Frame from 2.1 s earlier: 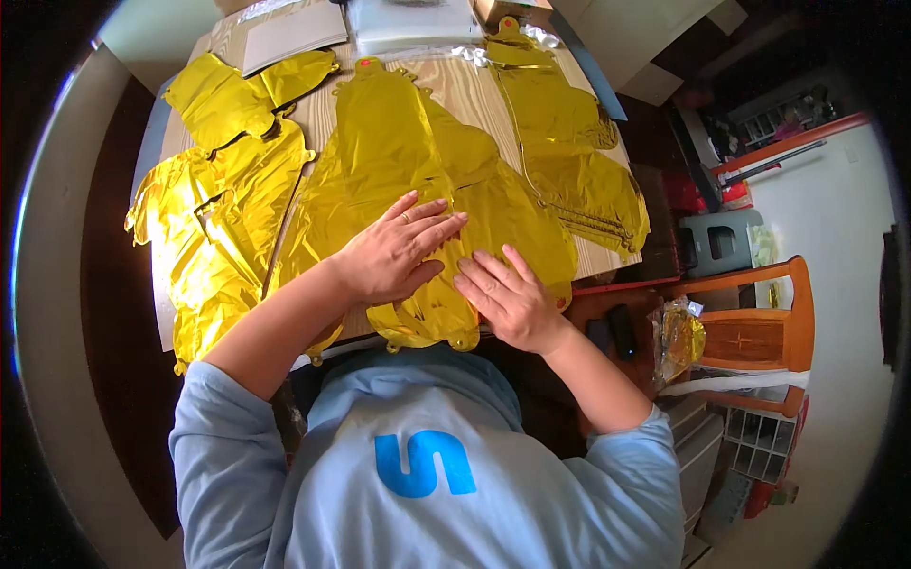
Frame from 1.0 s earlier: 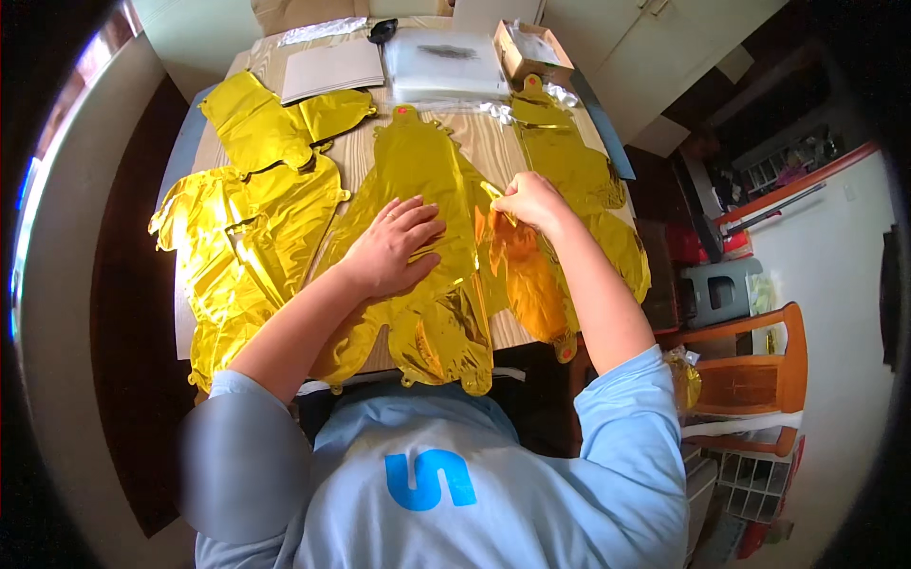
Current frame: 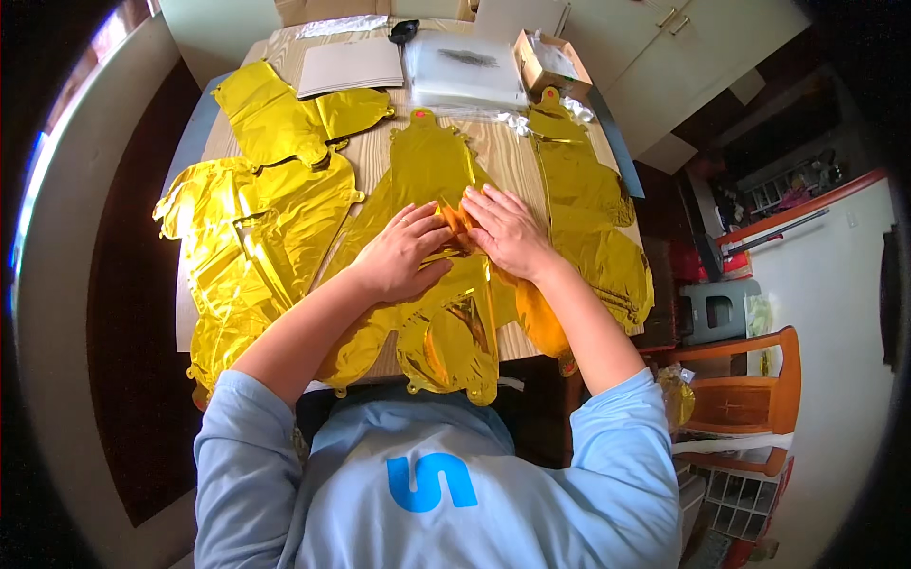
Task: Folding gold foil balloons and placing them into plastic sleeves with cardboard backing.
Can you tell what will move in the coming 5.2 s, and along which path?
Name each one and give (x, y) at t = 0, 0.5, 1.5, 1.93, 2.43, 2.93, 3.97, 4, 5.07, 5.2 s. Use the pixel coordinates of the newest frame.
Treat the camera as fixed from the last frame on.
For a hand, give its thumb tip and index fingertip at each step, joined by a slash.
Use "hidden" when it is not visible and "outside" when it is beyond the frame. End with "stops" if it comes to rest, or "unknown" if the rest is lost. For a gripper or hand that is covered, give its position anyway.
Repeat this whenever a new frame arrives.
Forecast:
left hand: (441, 264)/(450, 227) (391, 294)/(389, 251) unknown
right hand: (471, 233)/(466, 200) (475, 233)/(473, 194) (592, 333)/(593, 352) (507, 346)/(518, 350) (497, 267)/(498, 238) (476, 282)/(482, 237) (493, 325)/(495, 277) (493, 329)/(494, 282) (492, 345)/(485, 302) (497, 342)/(489, 302)

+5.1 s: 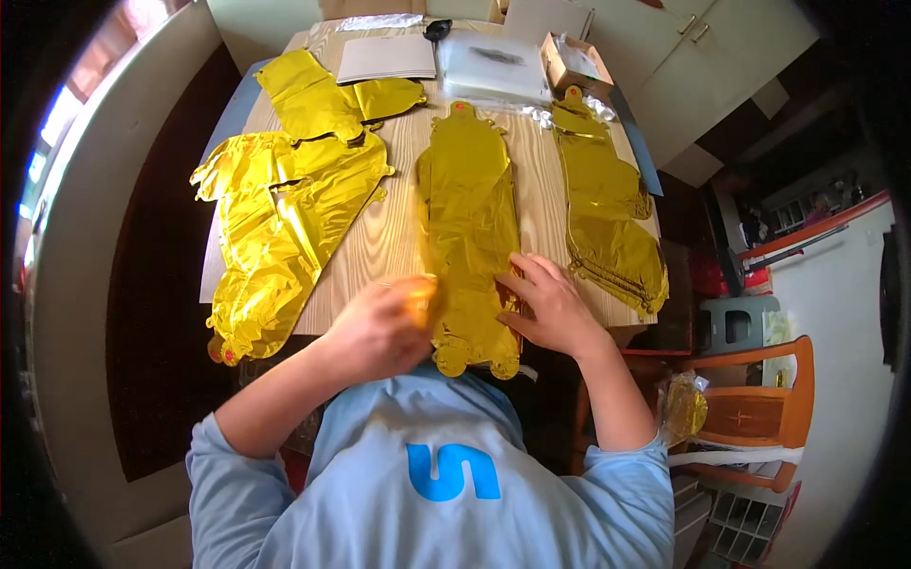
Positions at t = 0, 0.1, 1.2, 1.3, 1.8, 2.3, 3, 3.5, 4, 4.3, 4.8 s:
cardboard backing card: (386, 58) (386, 58) (386, 58) (386, 58) (386, 58) (386, 58) (384, 59) (375, 37) (371, 20) (370, 63) (395, 96)
left hand: (427, 331)/(431, 327) (459, 351)/(456, 339) (436, 230)/(441, 186) (433, 203)/(435, 165) (455, 274)/(446, 214) (387, 168)/(387, 137) (336, 76)/(337, 80) (345, 46)/(345, 55) (325, 55)/(322, 61) (297, 104)/(291, 109) (296, 123)/(330, 111)
right hand: (507, 318)/(502, 276) (512, 317)/(506, 277) (436, 343)/(432, 307) (434, 343)/(432, 307) (457, 261)/(453, 238) (395, 68)/(413, 61) (395, 83)/(397, 75) (370, 75)/(387, 45) (404, 35)/(426, 42) (416, 93)/(422, 96) (465, 125)/(450, 126)

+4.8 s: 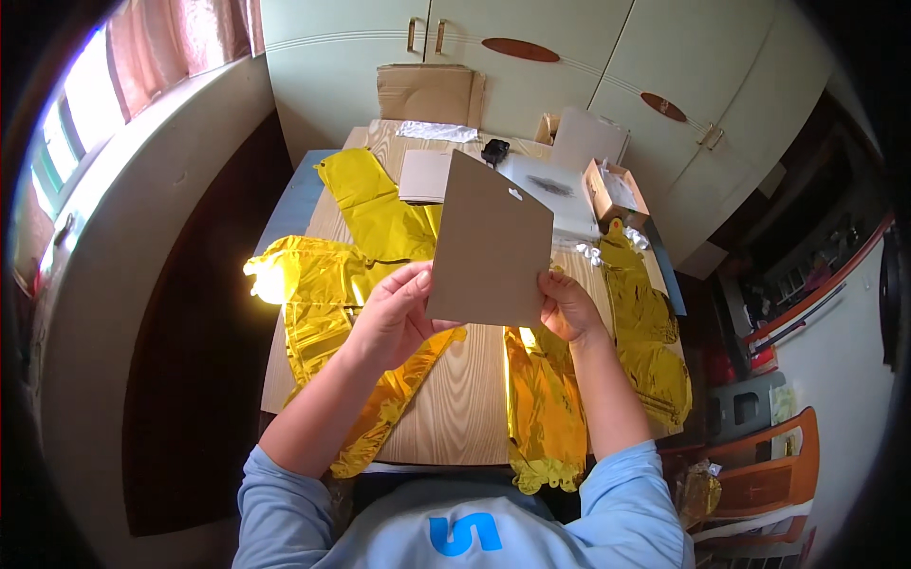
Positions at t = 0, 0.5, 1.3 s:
cardboard backing card: (491, 245) (498, 251) (626, 312)
second cardboard backing card: hidden (452, 247) (452, 174)
left hand: (420, 273)/(450, 264) (443, 279)/(470, 275) (425, 205)/(411, 193)
right hand: (544, 274)/(528, 272) (543, 280)/(520, 278) (677, 324)/(671, 311)

